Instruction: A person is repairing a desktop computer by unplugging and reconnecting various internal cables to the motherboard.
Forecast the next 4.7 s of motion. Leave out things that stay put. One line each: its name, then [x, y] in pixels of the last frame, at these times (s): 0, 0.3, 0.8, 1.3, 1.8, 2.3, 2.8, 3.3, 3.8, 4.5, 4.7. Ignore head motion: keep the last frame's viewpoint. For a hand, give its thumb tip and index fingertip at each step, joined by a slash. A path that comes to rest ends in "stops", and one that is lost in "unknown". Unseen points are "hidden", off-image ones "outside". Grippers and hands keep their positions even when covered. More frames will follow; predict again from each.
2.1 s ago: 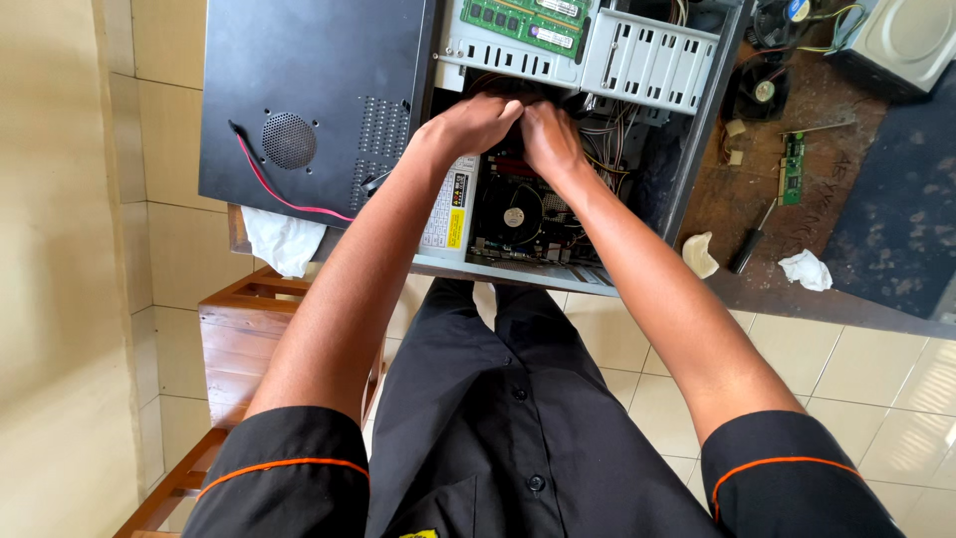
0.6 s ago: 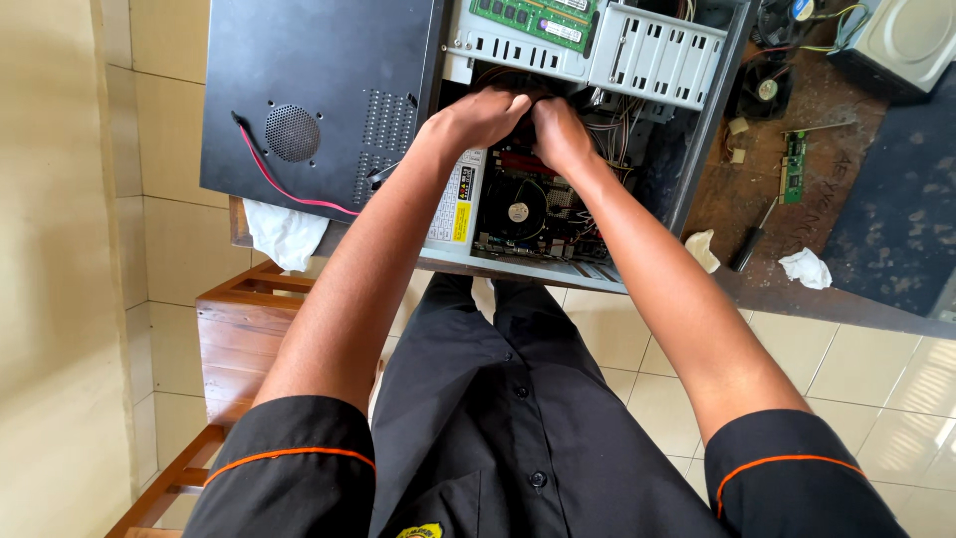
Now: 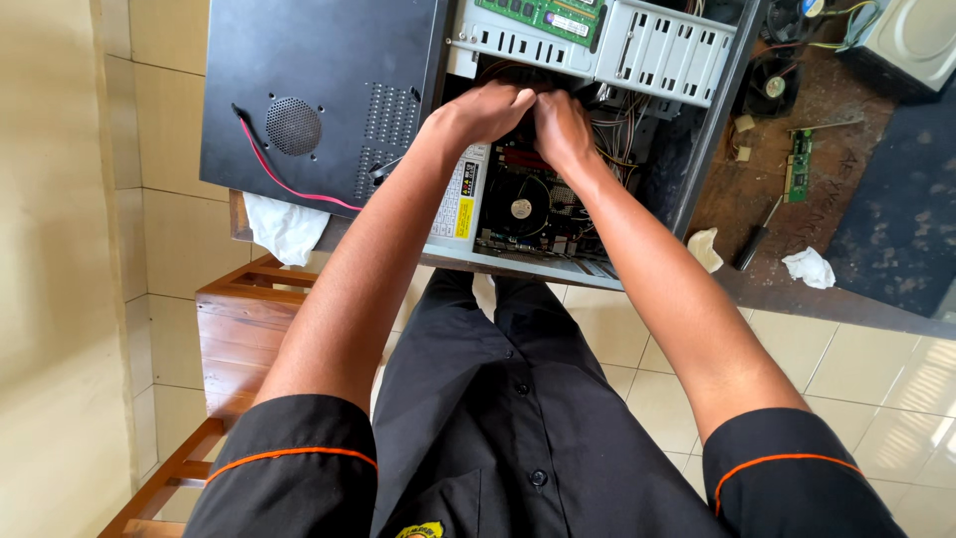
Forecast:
black SATA cable: [387, 169] [387, 169] [387, 169] hidden hidden hidden [386, 162] [386, 149] stops
left hand: [530, 93]/[507, 123] [533, 94]/[508, 122] [528, 105]/[552, 83] [524, 157]/[531, 158] [513, 123]/[519, 131] [506, 106]/[511, 114] [510, 130]/[526, 128] [521, 129]/[531, 130] [529, 132]/[535, 132] [504, 107]/[513, 103] [505, 99]/[520, 116]
right hand: [553, 112]/[537, 125] [534, 125]/[526, 129] [578, 156]/[565, 145] [562, 143]/[562, 133] [560, 137]/[561, 131] [566, 134]/[564, 132] [568, 144]/[557, 153] [542, 151]/[540, 143] [546, 154]/[540, 144] [565, 145]/[545, 125] [561, 142]/[547, 111]

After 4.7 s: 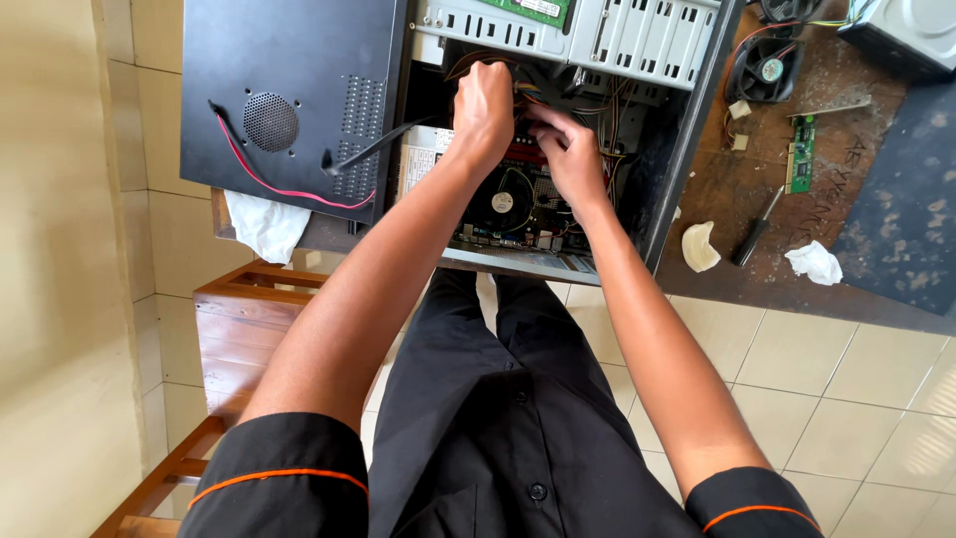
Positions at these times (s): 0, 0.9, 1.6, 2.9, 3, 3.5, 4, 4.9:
multicoloured power cable bundle with black connector: [523, 99] [492, 111] [489, 107] [501, 110] [497, 110] [495, 107] [486, 100] [504, 106]
left hand: [486, 92]/[502, 109] [515, 149]/[499, 136] [396, 179]/[409, 167] [404, 140]/[405, 123] [405, 140]/[406, 124] [405, 137]/[406, 120] [408, 138]/[409, 119] [412, 133]/[413, 114]
right hand: [544, 135]/[528, 103] [508, 136]/[490, 121] [498, 122]/[495, 122] [513, 129]/[523, 115] [514, 127]/[523, 122] [517, 116]/[519, 118] [516, 116]/[514, 121] [509, 154]/[493, 148]

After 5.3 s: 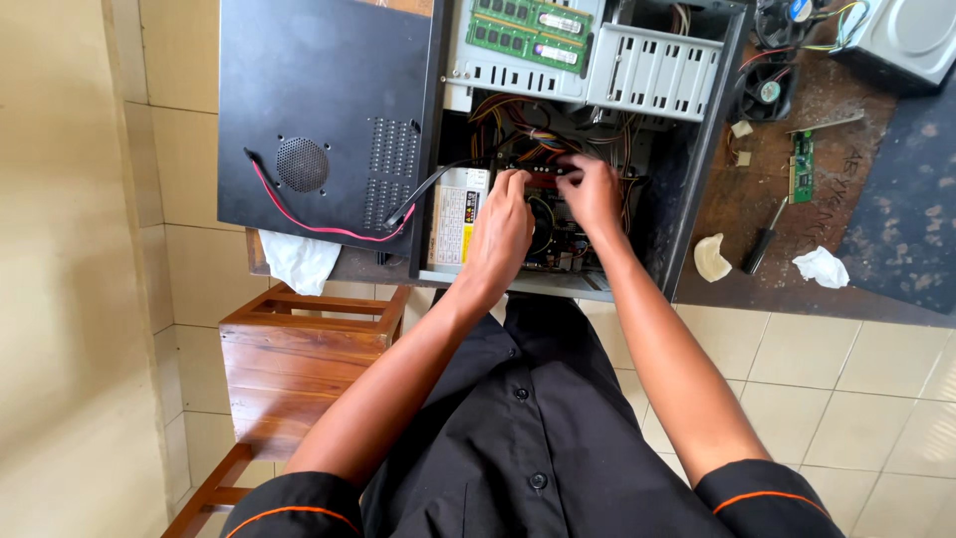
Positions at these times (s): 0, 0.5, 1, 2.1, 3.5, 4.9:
left hand: [522, 208]/[527, 177] [525, 167]/[528, 166] [523, 165]/[525, 162] [525, 157]/[536, 164] [563, 171]/[558, 160] [571, 175]/[566, 163]
right hand: [558, 177]/[555, 160] [546, 166]/[549, 160] [544, 167]/[549, 161] [545, 168]/[545, 157] [586, 156]/[581, 151] [586, 189]/[580, 181]

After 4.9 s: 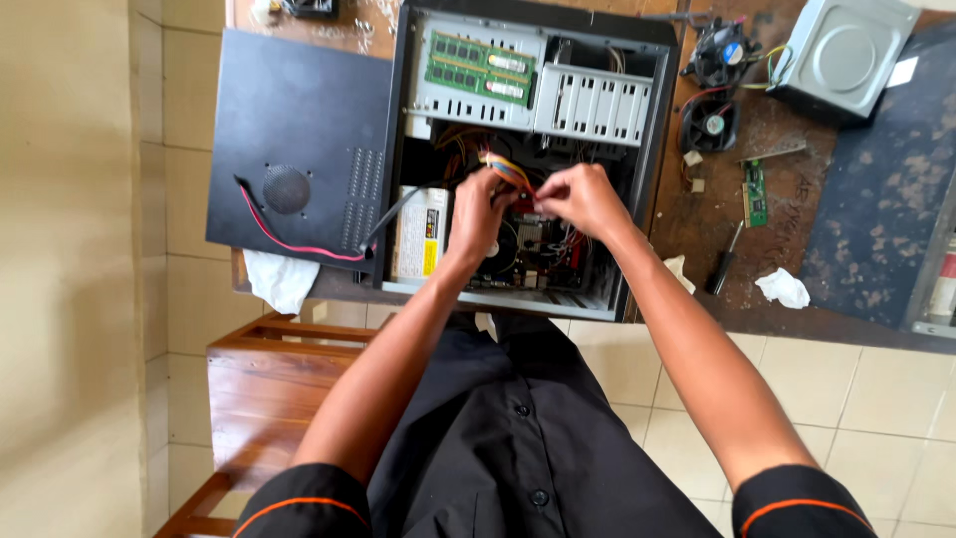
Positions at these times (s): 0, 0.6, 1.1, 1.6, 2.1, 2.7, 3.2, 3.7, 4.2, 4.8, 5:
left hand: [524, 196]/[519, 186] [488, 174]/[487, 182] [486, 179]/[488, 183] [486, 183]/[488, 185] [486, 176]/[490, 182] [487, 178]/[490, 182] [483, 180]/[488, 184] [482, 183]/[489, 182] [484, 181]/[488, 182] [496, 170]/[492, 161] [496, 169]/[492, 162]
right hand: [539, 210]/[533, 202] [519, 189]/[511, 184] [518, 194]/[505, 184] [520, 195]/[505, 189] [528, 192]/[518, 188] [528, 188]/[518, 188] [518, 191]/[509, 181] [517, 192]/[509, 184] [516, 191]/[505, 179] [511, 200]/[512, 197] [507, 202]/[511, 198]

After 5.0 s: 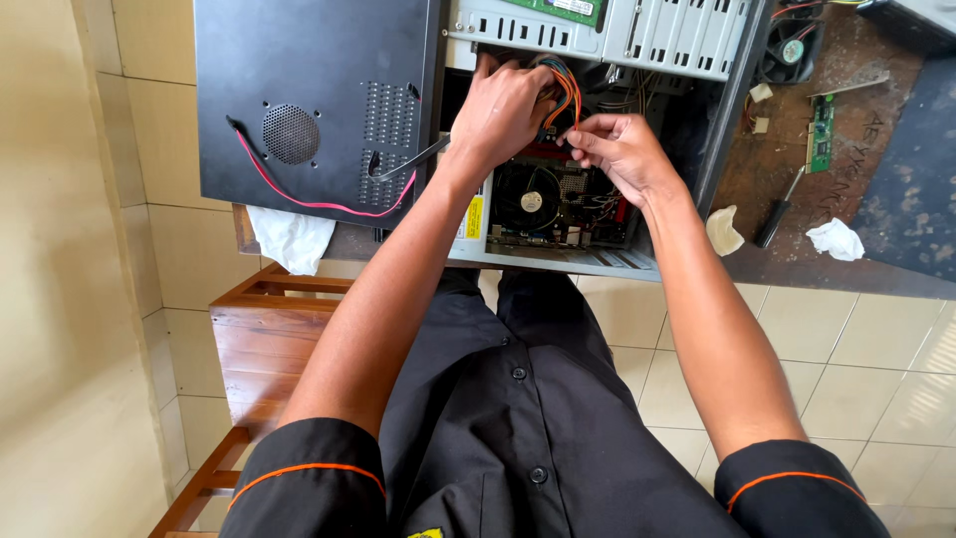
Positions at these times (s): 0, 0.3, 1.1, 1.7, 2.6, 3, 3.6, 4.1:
multicoloured power cable bundle with black connector: [565, 90] [563, 92] [567, 87] [575, 98] [553, 122] stops
left hand: [549, 99]/[545, 91] [552, 100]/[544, 92] [554, 118]/[558, 81] [558, 139]/[559, 83] [551, 176]/[560, 116] [567, 182]/[544, 123] [579, 179]/[542, 131] [581, 176]/[543, 136]
right hand: [565, 141]/[568, 136] [565, 144]/[568, 137] [576, 138]/[573, 120] [609, 139]/[603, 129] [598, 172]/[589, 163] [598, 175]/[593, 163] [600, 169]/[593, 159] [604, 166]/[598, 154]

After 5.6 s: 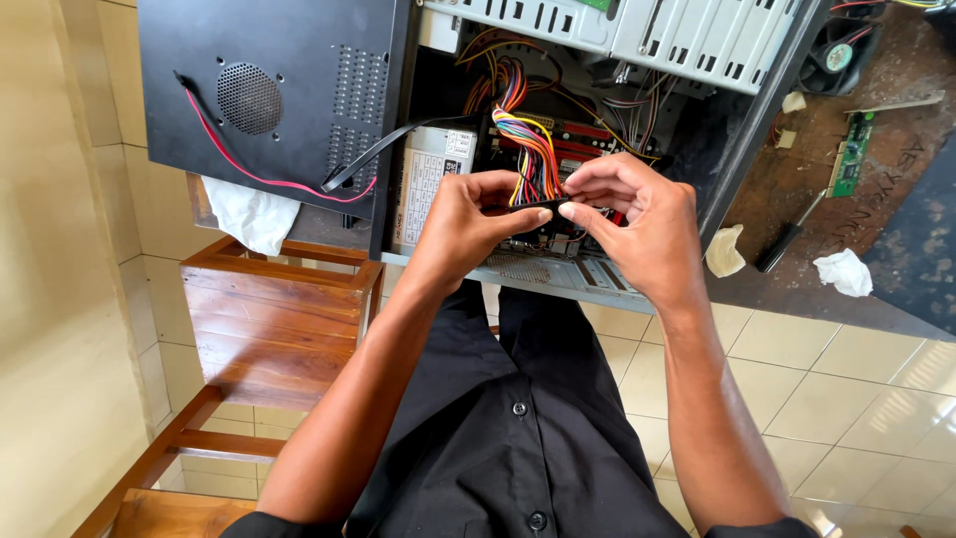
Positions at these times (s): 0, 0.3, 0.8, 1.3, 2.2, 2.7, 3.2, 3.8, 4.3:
multicoloured power cable bundle with black connector: [532, 148] [528, 149] [524, 151] [525, 150] [533, 140] [537, 115] [533, 114] [549, 121] [562, 113]
left hand: [555, 218]/[550, 196] [550, 223]/[549, 191] [542, 222]/[539, 184] [539, 219]/[539, 183] [542, 208]/[509, 174] [504, 149]/[534, 145] [524, 155]/[518, 136] [587, 143]/[584, 136] [551, 144]/[570, 127]
right hand: [562, 205]/[572, 178] [560, 210]/[569, 185] [554, 210]/[558, 195] [553, 211]/[557, 199] [603, 183]/[594, 160] [656, 350]/[659, 338] unknown

